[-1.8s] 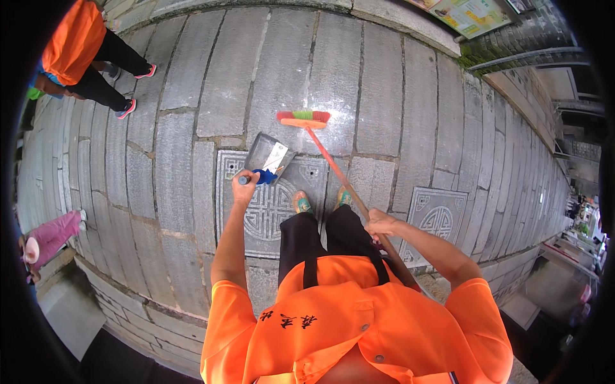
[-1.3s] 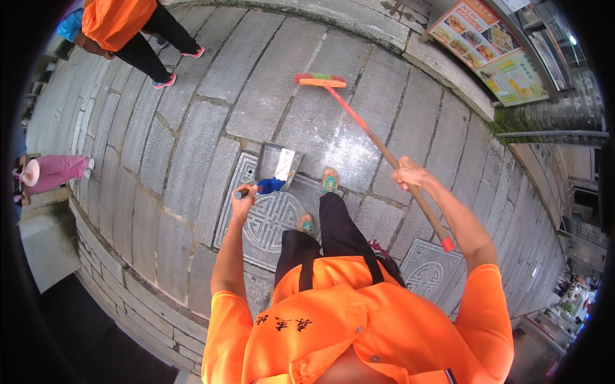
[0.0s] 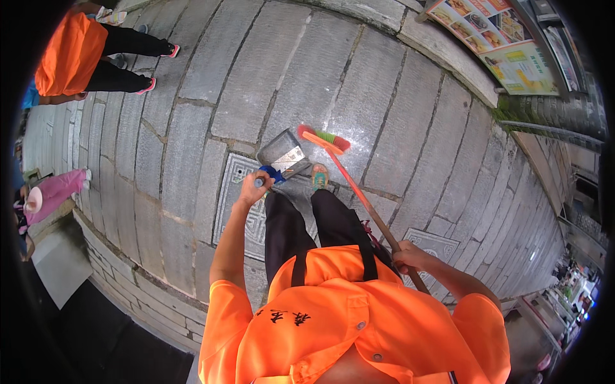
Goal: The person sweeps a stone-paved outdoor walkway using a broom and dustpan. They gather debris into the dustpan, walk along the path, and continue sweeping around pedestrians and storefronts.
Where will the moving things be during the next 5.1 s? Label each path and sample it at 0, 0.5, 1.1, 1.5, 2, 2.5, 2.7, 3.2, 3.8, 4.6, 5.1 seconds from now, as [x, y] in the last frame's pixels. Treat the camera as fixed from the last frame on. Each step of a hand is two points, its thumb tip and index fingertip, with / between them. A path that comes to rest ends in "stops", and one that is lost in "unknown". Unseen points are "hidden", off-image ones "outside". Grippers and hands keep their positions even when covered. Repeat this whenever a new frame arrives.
long-handled broom with red and green bristles: [363, 200] [312, 102] [234, 198] [214, 86] [203, 156] [175, 56] [169, 88] [147, 210] [131, 66] [127, 145] [121, 167]
gray dustpan with blue cloth on its long handle: [282, 159] [240, 163] [198, 170] [179, 170] [168, 173] [156, 192] [152, 205] [148, 217] [133, 199] [130, 182] [144, 227]
left hand: [271, 182]/[266, 182] [220, 190]/[220, 194] [190, 175]/[191, 180] [169, 189]/[171, 194] [159, 189]/[161, 195] [151, 219]/[154, 222] [149, 224]/[152, 228] [148, 228]/[150, 231] [135, 226]/[138, 230] [134, 201]/[137, 205] [149, 243]/[153, 246]
right hand: [396, 260]/[400, 258] [343, 149]/[347, 145] [285, 244]/[290, 244] [246, 114]/[250, 111] [245, 161]/[249, 160] [196, 68]/[194, 66] [188, 102]/[187, 102] [160, 221]/[162, 219] [143, 72]/[141, 73] [131, 124]/[132, 121] [136, 165]/[135, 163]

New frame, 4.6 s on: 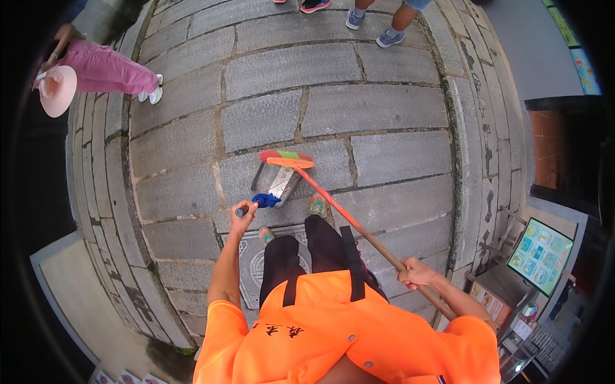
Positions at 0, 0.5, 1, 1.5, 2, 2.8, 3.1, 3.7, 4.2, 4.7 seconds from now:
long-handled broom with red and green bristles: [348, 217] [297, 181] [227, 228] [241, 279] [203, 220] [238, 178] [297, 109] [271, 52] outside outside
gray dustpan with blue cloth on its long handle: [274, 184] [229, 225] [204, 248] [201, 260] [200, 263] [185, 236] [164, 179] [161, 61] [159, 15] outside
left hand: [257, 206]/[255, 211] [218, 241]/[219, 246] [199, 263]/[201, 267] [200, 268]/[201, 271] [199, 281]/[201, 285] [172, 240]/[177, 244] [147, 187]/[151, 193] [134, 79]/[136, 86] [134, 28]/[134, 33] outside/[130, 2]
right hand: [401, 276]/[403, 275] [321, 223]/[325, 226] [275, 263]/[279, 262] [280, 305]/[283, 303] [233, 243]/[239, 243] [291, 233]/[295, 233] [312, 147]/[318, 147] [267, 51]/[269, 51] outside outside

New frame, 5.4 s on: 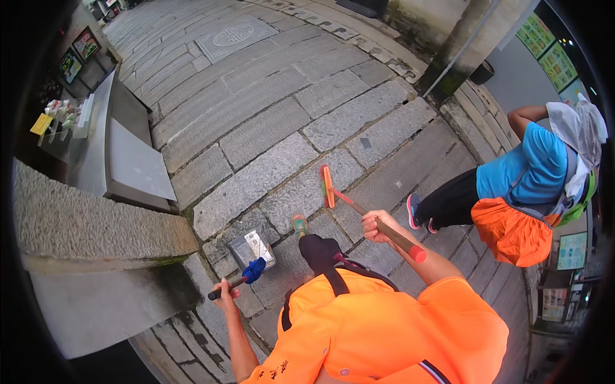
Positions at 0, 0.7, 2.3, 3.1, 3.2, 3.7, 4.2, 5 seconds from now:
long-handled broom with red and green bristles: [357, 207] [319, 141] [327, 3] [339, 10] [326, 10] outside outside outside
gray dustpan with blue cloth on its long handle: [252, 254] [212, 131] [283, 10] [305, 7] [306, 7] [295, 2] [282, 2] outside
left hand: [222, 280]/[228, 286] [175, 131]/[176, 138] [269, 8]/[267, 10] [300, 8]/[298, 9] [301, 8]/[299, 9] [290, 2]/[288, 3] [282, 2]/[280, 4] outside
right hand: [365, 216]/[374, 218] [316, 138]/[318, 140] [324, 7]/[326, 7] [338, 10]/[340, 12] [333, 8]/[334, 10] outside outside outside

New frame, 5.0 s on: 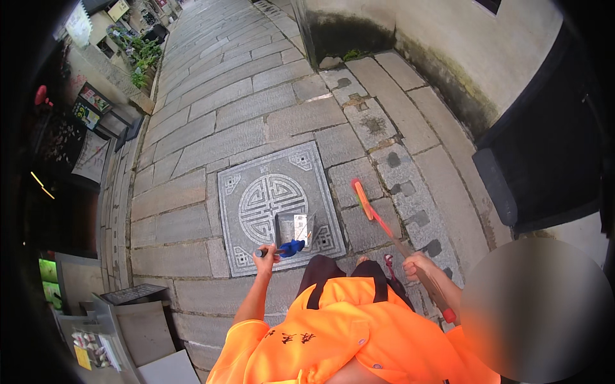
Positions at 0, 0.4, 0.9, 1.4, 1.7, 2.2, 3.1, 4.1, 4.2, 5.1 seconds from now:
long-handled broom with red and green bristles: [395, 241] [331, 148] [304, 104] [303, 77] [285, 60] [266, 42] [247, 18] [235, 13] [230, 13] [202, 18]
gray dustpan with blue cloth on its long handle: [293, 234] [262, 220] [232, 177] [217, 129] [220, 110] [213, 80] [211, 49] [196, 36] [195, 36] [183, 36]
left hand: [272, 245]/[273, 250] [244, 224]/[244, 229] [222, 185]/[224, 190] [203, 140]/[205, 143] [201, 119]/[203, 122] [196, 86]/[197, 88] [200, 53]/[200, 54] [191, 38]/[192, 39] [190, 39]/[191, 39] [179, 38]/[179, 39]
right hand: [404, 263]/[413, 261] [356, 172]/[360, 171] [317, 98]/[320, 98] [302, 73]/[302, 74] [285, 58]/[284, 61] [269, 40]/[268, 41] [250, 16]/[249, 16] [234, 13]/[235, 12] [230, 12]/[231, 11] [204, 17]/[204, 18]

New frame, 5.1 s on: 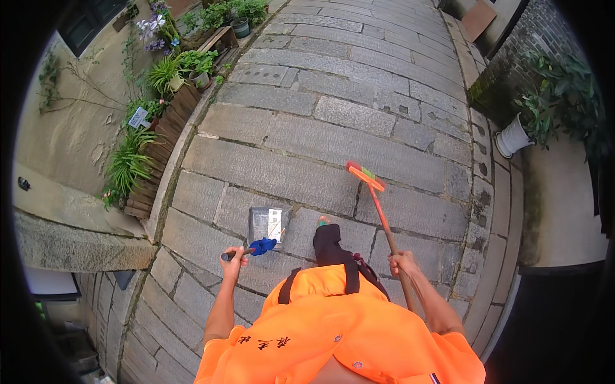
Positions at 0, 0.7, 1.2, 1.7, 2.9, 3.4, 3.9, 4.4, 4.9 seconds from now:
long-handled broom with red and green bristles: [386, 228] [334, 144] [319, 133] [306, 129] [339, 97] [376, 77] [315, 26] [273, 12] [273, 4]
gray dustpan with blue cloth on its long handle: [266, 229] [256, 137] [251, 128] [248, 128] [249, 101] [255, 54] [252, 40] [242, 33] [241, 34]
left hand: [243, 246]/[243, 251] [243, 149]/[241, 154] [244, 137]/[240, 141] [237, 144]/[234, 146] [233, 110]/[232, 113] [240, 60]/[239, 62] [241, 45]/[240, 47] [235, 36]/[235, 38] [232, 36]/[231, 38]
right hand: [392, 257]/[392, 257] [357, 174]/[359, 173] [338, 155]/[340, 156] [322, 143]/[323, 147] [344, 114]/[345, 117] [376, 80]/[378, 79] [319, 28]/[320, 29] [281, 12]/[283, 13] outside

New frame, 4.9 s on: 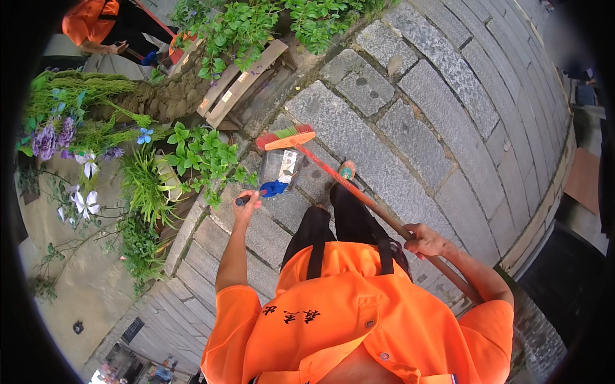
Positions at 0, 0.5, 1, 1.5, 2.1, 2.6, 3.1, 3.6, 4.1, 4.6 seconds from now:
long-handled broom with red and green bristles: [370, 204] [398, 111] [371, 157] [429, 184] [466, 163] [481, 104] [470, 92] [448, 45] [488, 75] [513, 94]
gray dustpan with blue cloth on its long handle: [279, 171] [294, 128] [287, 116] [312, 115] [392, 73] [407, 52] [395, 39] [390, 29] [394, 28] [446, 28]
left hand: [256, 192]/[255, 195] [266, 149]/[266, 153] [267, 138]/[266, 143] [296, 118]/[289, 119] [366, 67]/[360, 70] [391, 49]/[385, 50] [377, 39]/[371, 41] [367, 28]/[364, 32] [379, 29]/[376, 32] [430, 11]/[427, 13]
right hand: [409, 244]/[404, 239] [410, 145]/[412, 146] [415, 212]/[411, 209] [419, 219]/[417, 222] [459, 196]/[455, 197] [480, 132]/[479, 135] [494, 132]/[488, 133] [453, 61]/[453, 64] [507, 110]/[496, 108] [514, 109]/[509, 111]

